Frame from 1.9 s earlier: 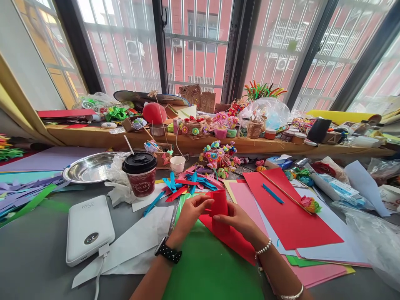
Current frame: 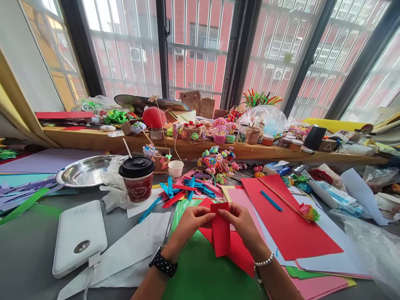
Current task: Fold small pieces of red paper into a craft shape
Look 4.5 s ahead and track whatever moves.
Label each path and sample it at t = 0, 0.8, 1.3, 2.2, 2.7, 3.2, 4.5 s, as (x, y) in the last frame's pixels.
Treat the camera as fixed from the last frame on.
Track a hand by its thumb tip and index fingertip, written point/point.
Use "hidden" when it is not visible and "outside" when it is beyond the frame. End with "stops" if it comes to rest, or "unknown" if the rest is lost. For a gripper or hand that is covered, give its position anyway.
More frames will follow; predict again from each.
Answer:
small red paper square: (221, 228) (218, 219) (217, 215) (214, 207) (215, 211) (215, 228) (218, 229)
left hand: (216, 215)/(217, 216) (211, 208)/(212, 209) (212, 210)/(211, 213) (212, 208)/(208, 212) (208, 206)/(206, 199) (213, 218)/(216, 222) (214, 215)/(214, 221)
right hand: (222, 210)/(219, 211) (219, 212)/(217, 217) (220, 211)/(219, 218) (223, 210)/(221, 214) (225, 210)/(223, 215) (219, 216)/(217, 222) (220, 216)/(218, 222)

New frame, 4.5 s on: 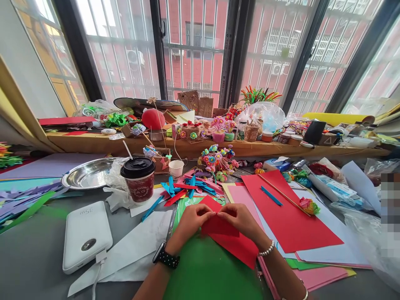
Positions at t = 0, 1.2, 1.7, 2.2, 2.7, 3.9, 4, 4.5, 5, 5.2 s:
small red paper square: (219, 225) (213, 212) (216, 221) (225, 208) (214, 219) (223, 207) (220, 212) (214, 218) (220, 207) (215, 215)
left hand: (214, 212)/(214, 218) (205, 202)/(206, 207) (211, 210)/(212, 217) (199, 200)/(201, 205) (210, 207)/(213, 212) (196, 196)/(200, 196) (203, 200)/(206, 198) (210, 208)/(213, 213) (198, 198)/(200, 199) (210, 207)/(213, 209)
right hand: (220, 212)/(219, 218) (230, 199)/(226, 201) (223, 207)/(220, 211) (233, 198)/(231, 202) (222, 206)/(219, 210) (232, 198)/(229, 202) (229, 201)/(226, 205) (221, 206)/(218, 210) (228, 199)/(225, 202) (222, 205)/(218, 208)

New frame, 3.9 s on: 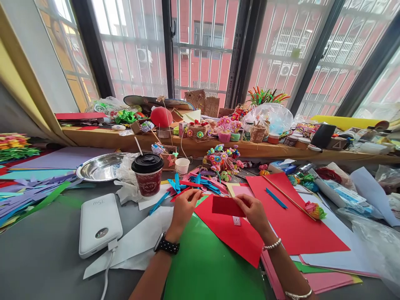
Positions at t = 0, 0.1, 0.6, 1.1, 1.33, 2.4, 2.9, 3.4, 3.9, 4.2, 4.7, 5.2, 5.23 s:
small red paper square: (227, 206) (224, 210) (219, 216) (225, 205) (219, 212) (220, 213) (220, 215) (217, 211) (223, 207) (217, 214) (221, 216) (214, 205) (215, 205)
left hand: (202, 193)/(205, 193) (208, 197)/(211, 195) (215, 206)/(217, 210) (203, 195)/(205, 196) (215, 204)/(217, 207) (212, 202)/(214, 208) (214, 204)/(217, 207) (211, 201)/(213, 207) (202, 193)/(204, 191) (213, 204)/(215, 209) (216, 208)/(218, 212) (209, 201)/(211, 203) (209, 201)/(212, 204)
right hand: (237, 197)/(234, 201) (234, 199)/(230, 203) (226, 204)/(222, 208) (233, 198)/(230, 201) (227, 203)/(223, 206) (228, 202)/(224, 206) (227, 203)/(224, 207) (234, 197)/(230, 200) (235, 198)/(232, 202) (229, 202)/(226, 207) (224, 206)/(222, 210) (240, 195)/(236, 197) (241, 195)/(237, 195)

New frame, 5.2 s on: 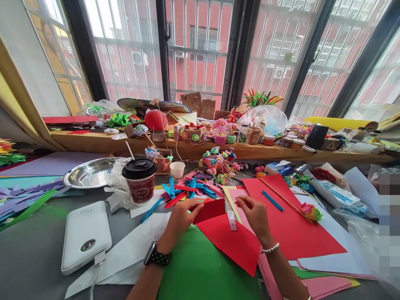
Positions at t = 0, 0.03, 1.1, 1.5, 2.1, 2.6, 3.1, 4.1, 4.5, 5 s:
small red paper square: (210, 211) (211, 211) (215, 220) (211, 207) (218, 207) (220, 208) (219, 216) (222, 220) stops
left hand: (204, 207)/(207, 209) (205, 207)/(207, 210) (210, 211)/(213, 214) (203, 201)/(206, 202) (213, 213)/(214, 197) (223, 220)/(216, 197) (216, 211)/(217, 202) (217, 215)/(222, 210) (217, 217)/(221, 214) (218, 219)/(223, 216)
right hand: (236, 200)/(233, 201) (237, 199)/(233, 200) (224, 208)/(220, 210) (234, 200)/(227, 205) (221, 209)/(221, 221) (221, 210)/(223, 220) (228, 205)/(225, 207) (228, 209)/(223, 209) stops

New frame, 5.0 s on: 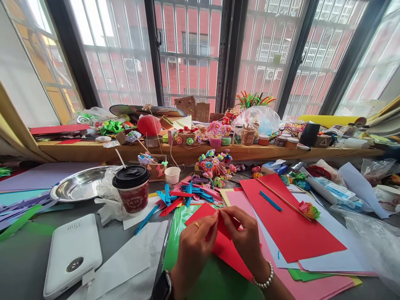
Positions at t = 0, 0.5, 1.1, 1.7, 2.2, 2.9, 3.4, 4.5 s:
small red paper square: (219, 225) (219, 227) (216, 236) (216, 239) (216, 235) (216, 235) (217, 236) (219, 231)
left hand: (215, 225)/(220, 222) (214, 225)/(219, 220) (210, 216)/(212, 217) (211, 214)/(215, 214) (209, 211)/(212, 212) (211, 213)/(211, 213) stops

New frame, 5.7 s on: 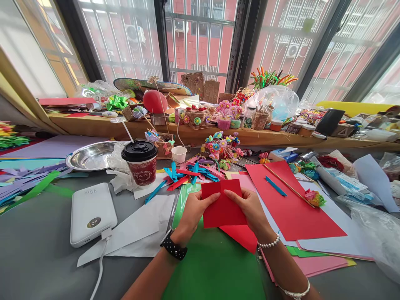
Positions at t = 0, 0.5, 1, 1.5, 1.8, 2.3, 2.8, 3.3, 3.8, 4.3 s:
small red paper square: (223, 203) (222, 202) (223, 202) (223, 198) stops

